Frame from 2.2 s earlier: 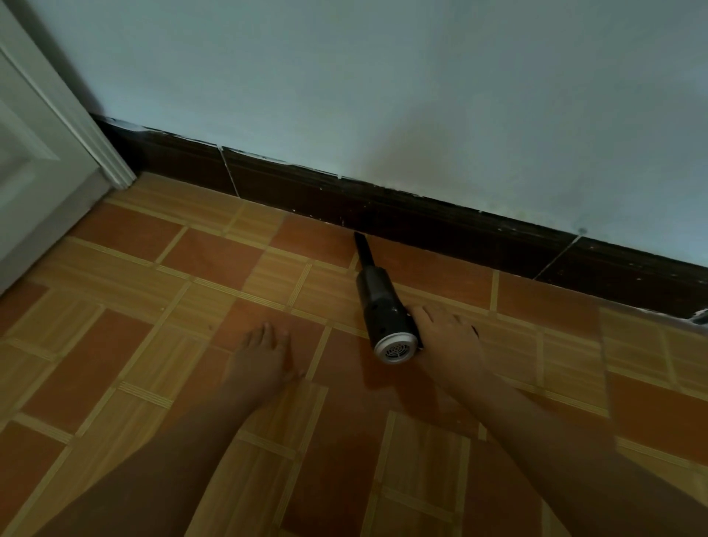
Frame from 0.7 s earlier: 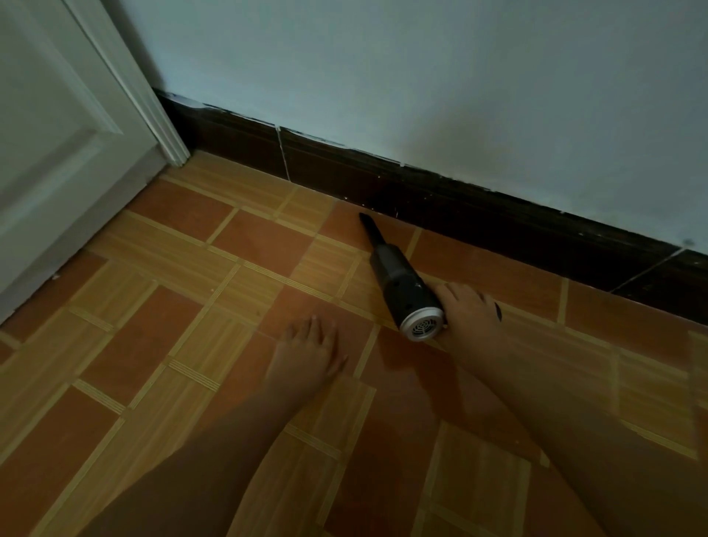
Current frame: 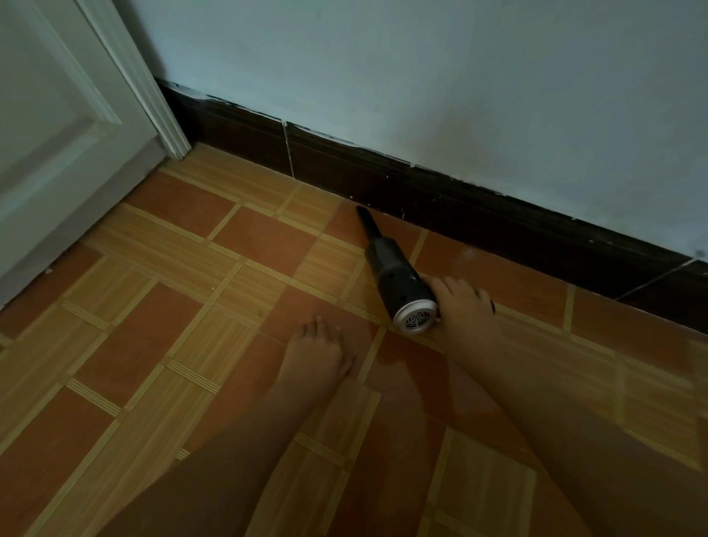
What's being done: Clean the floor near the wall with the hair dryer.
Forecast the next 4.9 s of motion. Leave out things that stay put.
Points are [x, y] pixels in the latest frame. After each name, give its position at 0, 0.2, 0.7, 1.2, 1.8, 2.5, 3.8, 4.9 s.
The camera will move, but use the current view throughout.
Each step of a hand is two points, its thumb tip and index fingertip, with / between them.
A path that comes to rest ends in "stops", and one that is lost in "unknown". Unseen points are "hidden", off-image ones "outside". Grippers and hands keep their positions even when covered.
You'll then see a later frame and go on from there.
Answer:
black handheld blower with narrow nozzle: [395, 277] [418, 284] [479, 309] [454, 304] [404, 288] [508, 322] [429, 297] [613, 376]
left hand: [354, 346]/[337, 316] [351, 346]/[336, 317] [351, 352]/[337, 318] [348, 362]/[336, 319] [349, 359]/[340, 318] [348, 363]/[339, 318] [350, 364]/[340, 320] [539, 444]/[531, 397]
right hand: [416, 312]/[418, 274] [437, 321]/[439, 282] [505, 350]/[504, 308] [474, 345]/[477, 305] [423, 320]/[424, 289] [533, 364]/[532, 320] [449, 333]/[450, 296] [651, 423]/[644, 371]

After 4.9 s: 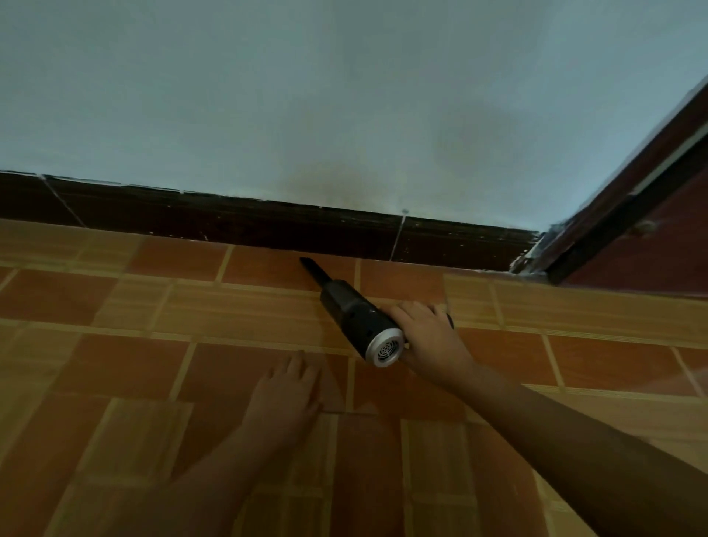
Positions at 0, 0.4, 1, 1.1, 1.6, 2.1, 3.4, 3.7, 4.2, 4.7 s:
black handheld blower with narrow nozzle: [356, 316] [389, 319] [387, 313] [382, 312] [347, 307] [357, 308] [346, 309] [323, 306] [351, 313] [406, 319]
left hand: [326, 390]/[323, 356] [342, 400]/[322, 409] [345, 418]/[322, 426] [342, 435]/[319, 421] [337, 400]/[323, 379] [321, 407]/[312, 394] [301, 387]/[295, 360] [291, 421]/[289, 392] [296, 398]/[293, 370] [301, 385]/[297, 356]
right hand: [384, 340]/[375, 305] [418, 343]/[408, 310] [411, 337]/[404, 304] [405, 337]/[400, 304] [372, 332]/[365, 297] [384, 333]/[376, 299] [374, 336]/[364, 300] [352, 331]/[341, 297] [380, 337]/[368, 301] [432, 344]/[424, 312]

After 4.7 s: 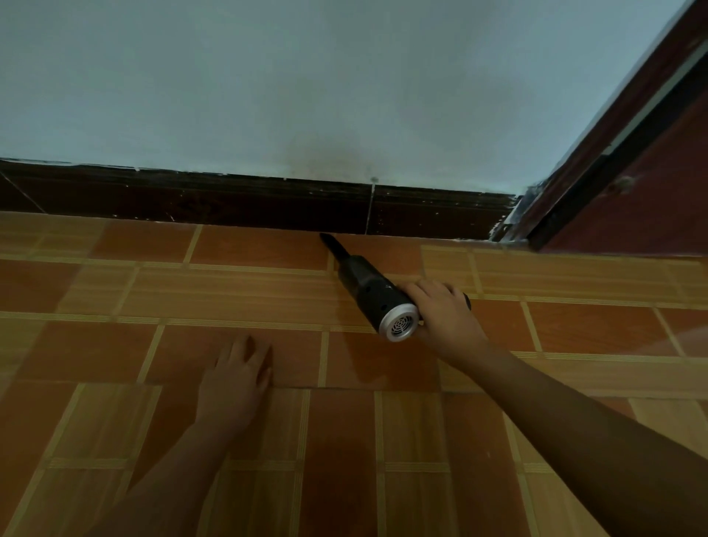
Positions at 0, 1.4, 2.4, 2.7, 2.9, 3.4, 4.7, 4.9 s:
black handheld blower with narrow nozzle: [374, 290] [357, 292] [407, 296] [424, 298] [442, 301] [480, 306] [520, 316] [527, 314]
left hand: [271, 363]/[268, 334] [297, 363]/[303, 333] [304, 410]/[310, 374] [306, 403]/[311, 367] [310, 400]/[316, 367] [308, 397]/[311, 368] [389, 408]/[390, 373] [380, 416]/[383, 377]
right hand: [401, 315]/[392, 282] [385, 319]/[376, 283] [429, 324]/[429, 293] [446, 328]/[446, 296] [462, 334]/[463, 300] [498, 342]/[504, 310] [540, 356]/[546, 323] [545, 351]/[553, 319]

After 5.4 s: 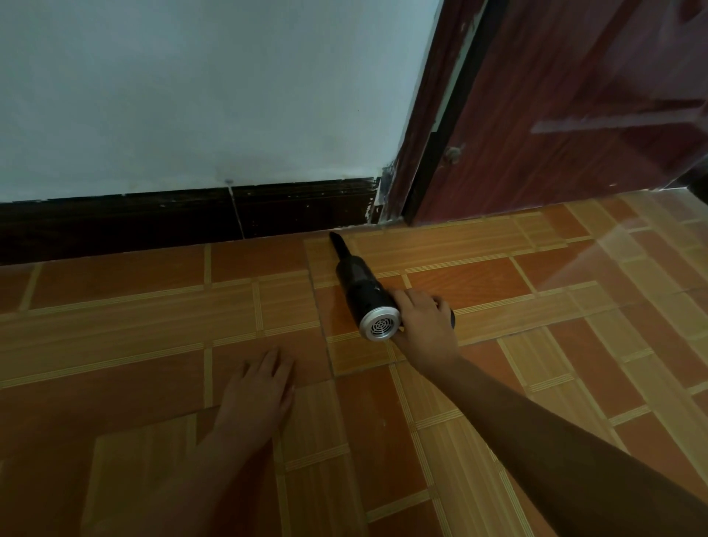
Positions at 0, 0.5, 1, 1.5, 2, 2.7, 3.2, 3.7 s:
black handheld blower with narrow nozzle: [364, 290] [312, 302] [261, 303] [213, 306] [180, 305] [135, 309] [190, 304] [197, 302]
left hand: [281, 416]/[280, 378] [238, 381]/[234, 351] [191, 387]/[185, 356] [170, 397]/[163, 359] [161, 414]/[156, 415] [156, 413]/[157, 411] [159, 422]/[155, 418] [125, 396]/[145, 362]
right hand: [386, 321]/[388, 288] [340, 332]/[338, 302] [287, 324]/[283, 294] [243, 327]/[236, 294] [214, 325]/[202, 292] [173, 328]/[159, 293] [222, 322]/[212, 290] [227, 321]/[219, 288]

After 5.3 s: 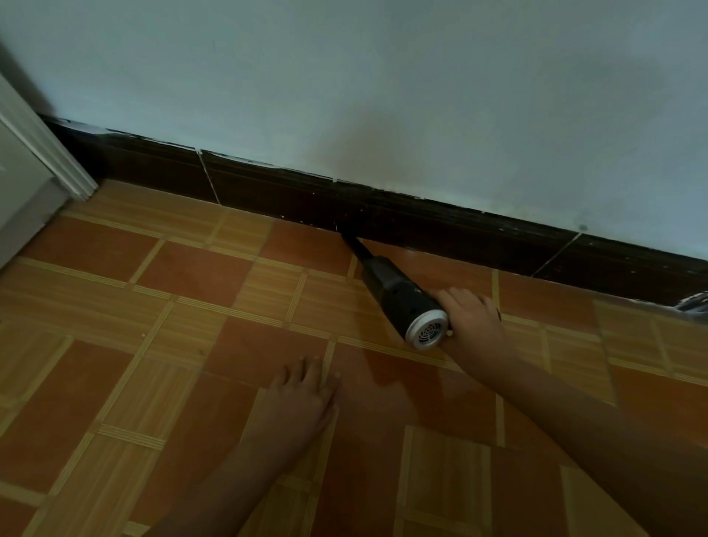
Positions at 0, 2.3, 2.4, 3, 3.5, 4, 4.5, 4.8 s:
black handheld blower with narrow nozzle: [399, 295] hidden hidden hidden hidden hidden outside outside
left hand: [327, 407]/[318, 399] outside outside unknown

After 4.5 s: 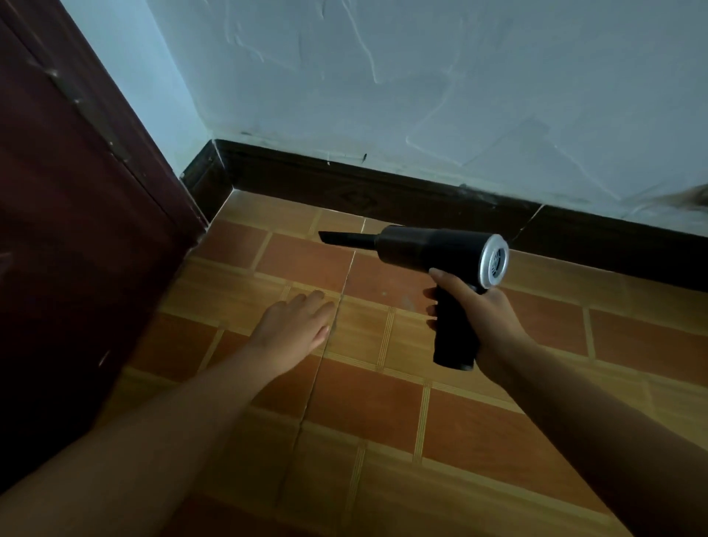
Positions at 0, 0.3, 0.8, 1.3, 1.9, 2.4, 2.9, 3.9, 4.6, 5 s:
black handheld blower with narrow nozzle: [440, 252] [393, 238] [308, 228] [266, 244] [269, 255] [270, 245] [271, 241] [291, 242] [336, 254] [362, 261]
left hand: [316, 341]/[319, 319] [290, 338]/[294, 303] [266, 347]/[261, 318] [260, 335]/[253, 310] [260, 337]/[254, 310] [260, 334]/[255, 308] [260, 334]/[254, 309] [263, 341]/[254, 309] [315, 340]/[315, 306] [334, 342]/[335, 308]
right hand: [432, 277]/[437, 272] [389, 259]/[394, 252] [307, 255]/[316, 240] [282, 271]/[285, 244] [302, 270]/[290, 243] [298, 260]/[288, 230] [299, 256]/[291, 229] [314, 258]/[312, 234] [354, 278]/[357, 251] [377, 285]/[383, 262]

